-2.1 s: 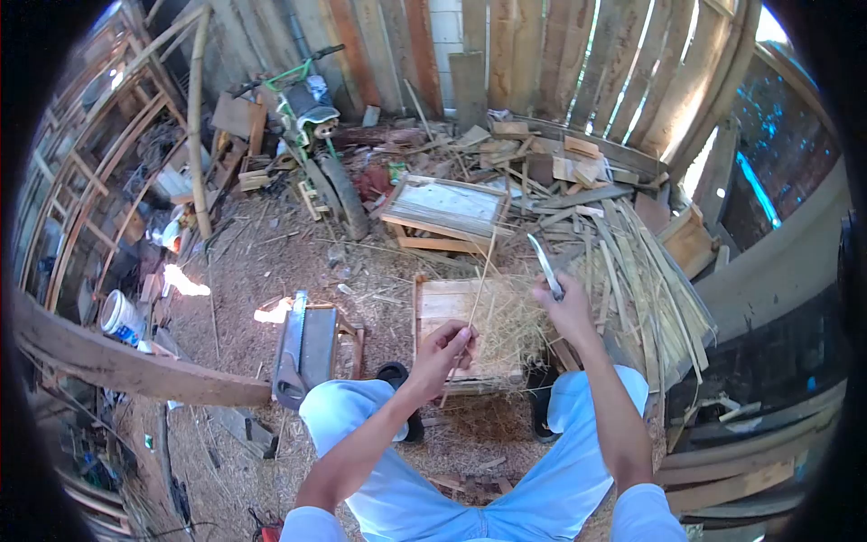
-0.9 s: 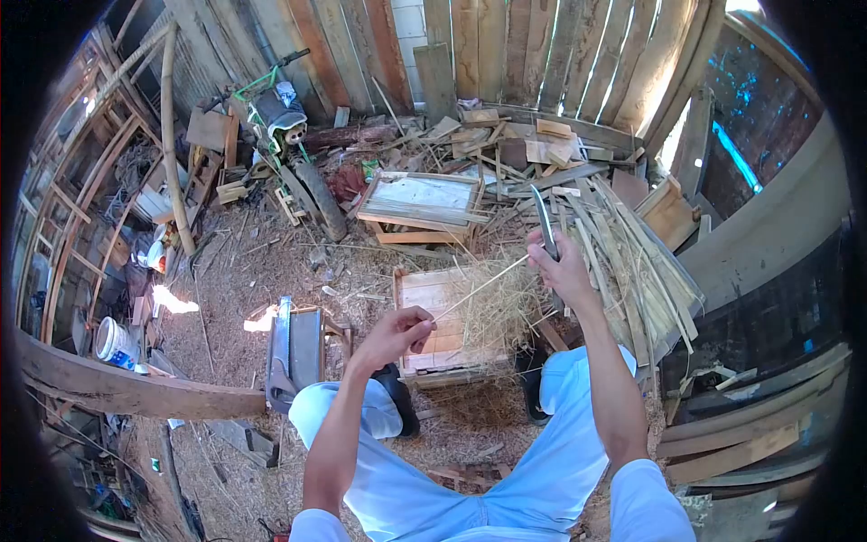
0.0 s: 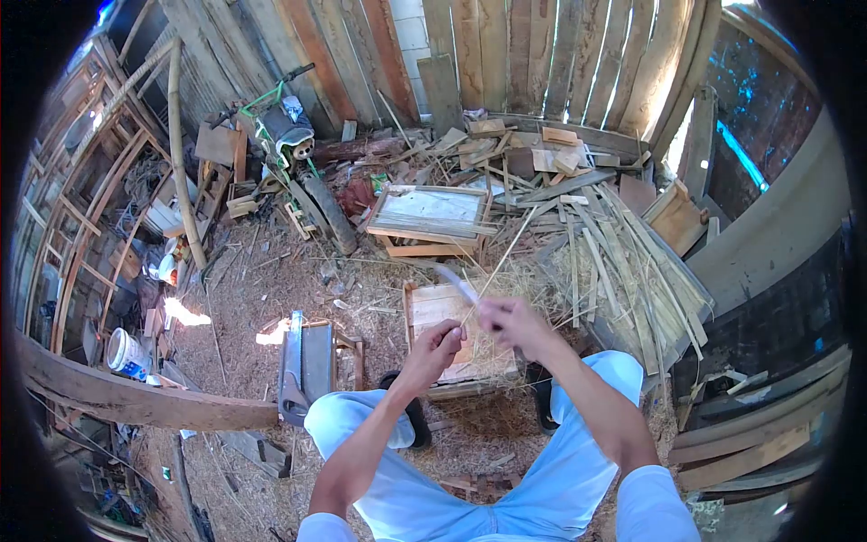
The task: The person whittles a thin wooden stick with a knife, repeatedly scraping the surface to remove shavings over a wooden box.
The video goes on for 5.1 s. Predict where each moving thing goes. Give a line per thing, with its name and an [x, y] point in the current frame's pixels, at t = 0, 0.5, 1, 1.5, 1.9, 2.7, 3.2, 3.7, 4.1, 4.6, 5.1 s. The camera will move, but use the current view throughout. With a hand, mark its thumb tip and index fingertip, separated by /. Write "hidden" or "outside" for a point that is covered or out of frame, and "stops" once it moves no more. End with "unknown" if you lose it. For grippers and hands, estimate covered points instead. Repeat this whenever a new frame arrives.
knife with dark handle: [471, 297] [471, 301] [540, 252] [460, 316] [477, 301] [537, 257] [465, 311] [509, 271] [559, 262] [465, 309] [575, 245]
thin wooden stick: [494, 274] [498, 282] [492, 311] [493, 276] [496, 285] [488, 307] [481, 278] [487, 298] [460, 286] [491, 290] [470, 288]
left hand: [460, 329]/[465, 337] [459, 334]/[463, 335] [454, 350]/[459, 359] [453, 329]/[455, 325] [459, 332]/[459, 329] [449, 348]/[451, 345] [443, 327]/[443, 321] [447, 339]/[448, 332] [420, 338]/[421, 333] [447, 332]/[451, 322] [427, 338]/[430, 333]
right hand: [481, 313]/[469, 317] [484, 307]/[470, 311] [543, 258]/[531, 256] [471, 316]/[462, 323] [485, 307]/[473, 308] [546, 258]/[541, 260] [473, 316]/[462, 309] [520, 279]/[515, 280] [561, 258]/[552, 252] [477, 314]/[466, 313] [574, 242]/[560, 233]

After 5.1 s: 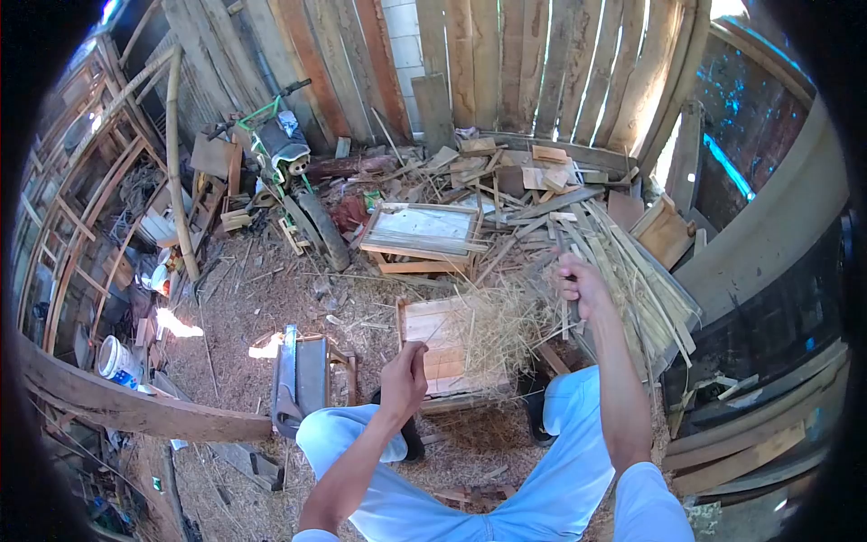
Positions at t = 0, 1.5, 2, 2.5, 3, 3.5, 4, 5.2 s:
knife with dark handle: [564, 260] [575, 254] [442, 337] [532, 262] [483, 296] [468, 312] [450, 336] [555, 256]
thin wooden stick: [463, 302] [456, 319] [481, 296] [474, 326] [446, 298] [482, 307] [486, 299] [457, 316]
left hand: [422, 350]/[425, 346] [418, 359]/[424, 370] [445, 338]/[451, 348] [435, 354]/[439, 368] [424, 331]/[430, 343] [449, 347]/[452, 360] [448, 349]/[451, 346] [425, 361]/[424, 361]
right hand: [562, 257]/[549, 249] [575, 250]/[565, 246] [454, 342]/[450, 354] [538, 267]/[524, 265] [490, 304]/[480, 299] [472, 320]/[463, 325] [458, 339]/[448, 339] [560, 249]/[549, 246]

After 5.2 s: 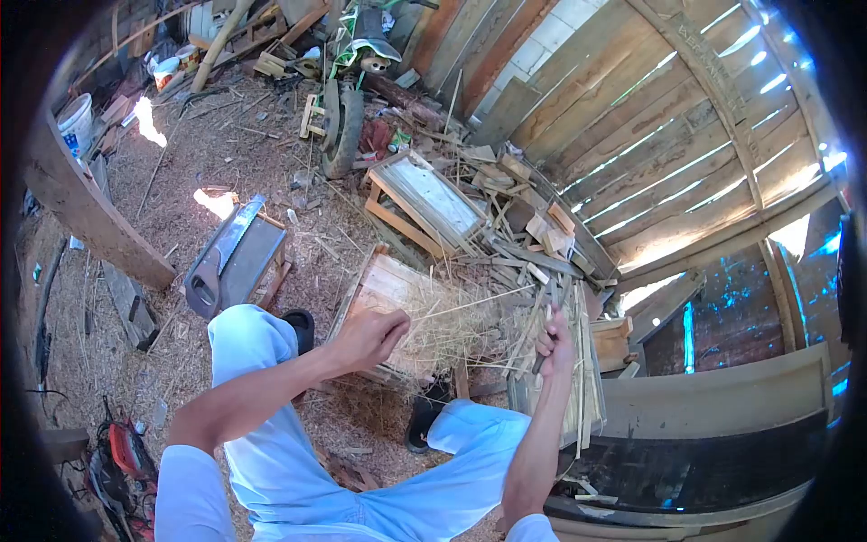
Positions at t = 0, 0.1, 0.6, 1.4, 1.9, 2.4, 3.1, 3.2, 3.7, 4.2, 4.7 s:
knife with dark handle: [554, 310] [552, 307] [464, 308] [558, 308] [443, 310] [527, 311] [461, 299] [459, 302] [466, 313] [481, 310] [533, 311]
thin wooden stick: [462, 306] [458, 292] [476, 306] [456, 304] [475, 307] [467, 319] [409, 240] [409, 250] [406, 263] [407, 265] [431, 264]
left hand: [407, 326]/[403, 325] [407, 312]/[404, 309] [428, 321]/[428, 317] [403, 322]/[402, 318] [417, 324]/[426, 312] [414, 328]/[415, 326] [433, 297]/[436, 299] [434, 300]/[435, 302] [388, 227]/[394, 226] [373, 218]/[373, 219] [371, 221]/[373, 221]
right hand: [564, 309]/[552, 298] [563, 313]/[553, 301] [463, 317]/[453, 309] [553, 310]/[548, 299] [451, 318]/[440, 313] [527, 312]/[519, 303] [444, 310]/[442, 310] [440, 315]/[440, 313] [452, 330]/[453, 327] [467, 322]/[468, 323] [517, 313]/[509, 312]

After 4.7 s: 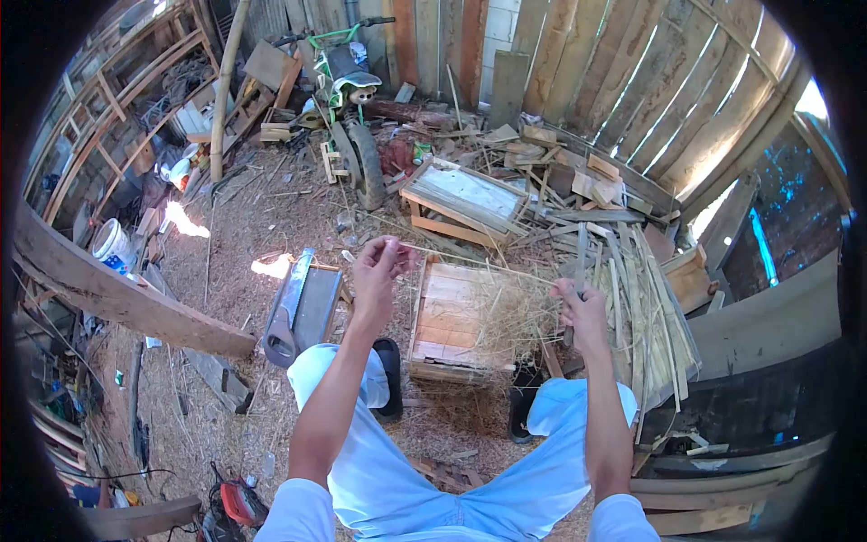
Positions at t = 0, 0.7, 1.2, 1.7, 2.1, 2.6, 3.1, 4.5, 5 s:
knife with dark handle: [580, 271] [520, 290] [501, 288] [528, 275] [503, 292] [508, 283] [490, 302] [504, 290] [483, 312]
thin wooden stick: [463, 259] [434, 261] [485, 270] [506, 302] [492, 289] [492, 282] [489, 285] [500, 283] [497, 293]
left hand: [395, 239]/[398, 238] [426, 252]/[424, 242] [472, 293]/[478, 290] [491, 318]/[497, 322] [484, 301]/[490, 303] [482, 298]/[487, 303] [477, 305]/[481, 309] [485, 307]/[489, 315] [479, 316]/[483, 325]
right hand: [564, 278]/[558, 279] [506, 315]/[506, 310] [513, 299]/[504, 301] [532, 286]/[519, 277] [512, 300]/[512, 287] [519, 292]/[519, 280] [508, 308]/[506, 300] [518, 298]/[515, 290] [505, 317]/[503, 310]

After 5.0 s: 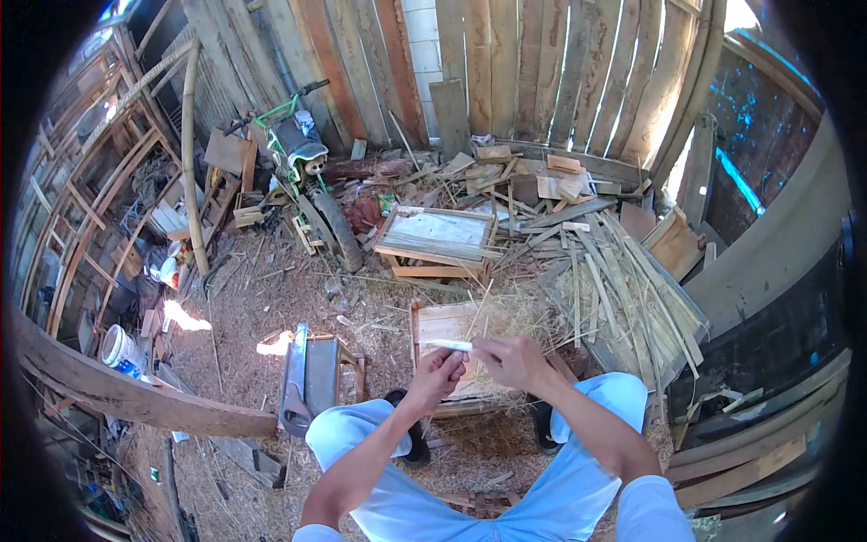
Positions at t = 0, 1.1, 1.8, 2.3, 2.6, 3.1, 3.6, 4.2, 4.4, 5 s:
knife with dark handle: [463, 347] [517, 296] [466, 348] [472, 344] [543, 267] [521, 275] [490, 308] [518, 276] [496, 318] [523, 300]
thin wooden stick: [471, 325] [463, 338] [473, 332] [471, 335] [472, 351] [475, 351] [475, 330] [471, 351] [466, 338] [467, 338]
left hand: [460, 351]/[467, 358] [457, 353]/[464, 362] [461, 352]/[466, 361] [459, 350]/[464, 361] [461, 360]/[465, 371] [463, 361]/[466, 372] [466, 347]/[470, 357] [459, 366]/[461, 378] [457, 353]/[459, 364] [459, 356]/[462, 365]
right hand: [485, 345]/[482, 340] [520, 305]/[517, 301] [489, 346]/[485, 339] [487, 346]/[487, 338] [547, 279]/[547, 278] [534, 290]/[532, 287] [508, 313]/[507, 306] [527, 290]/[525, 290] [509, 326]/[504, 318] [529, 304]/[523, 296]

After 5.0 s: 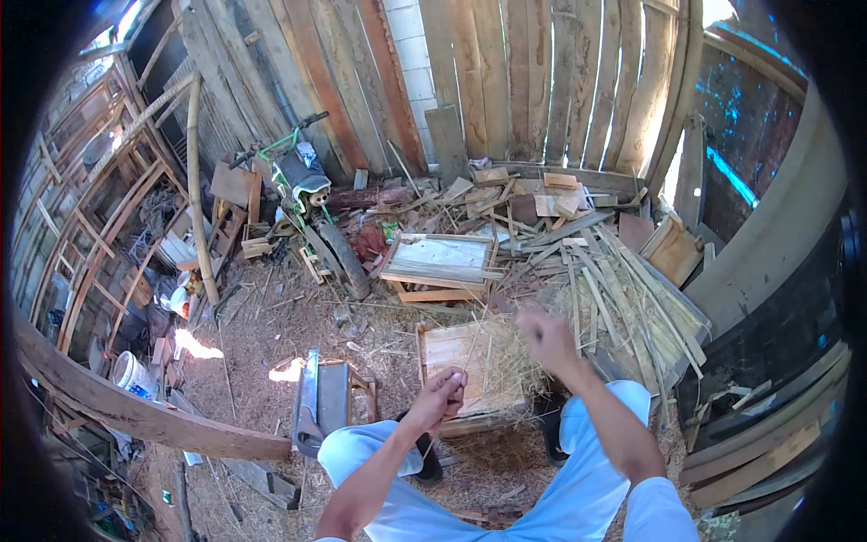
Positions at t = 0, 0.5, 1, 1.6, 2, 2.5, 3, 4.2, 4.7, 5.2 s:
knife with dark handle: [519, 316] [487, 329] [474, 361] [505, 305] [498, 319] [481, 334] [479, 348] [517, 300] [488, 339] [479, 352]
right hand: [524, 319]/[519, 312] [507, 335]/[504, 329] [498, 352]/[494, 349] [521, 314]/[520, 312] [514, 324]/[512, 320] [498, 335]/[495, 331] [500, 340]/[496, 334] [524, 312]/[522, 311] [506, 340]/[502, 332] [492, 358]/[486, 350]

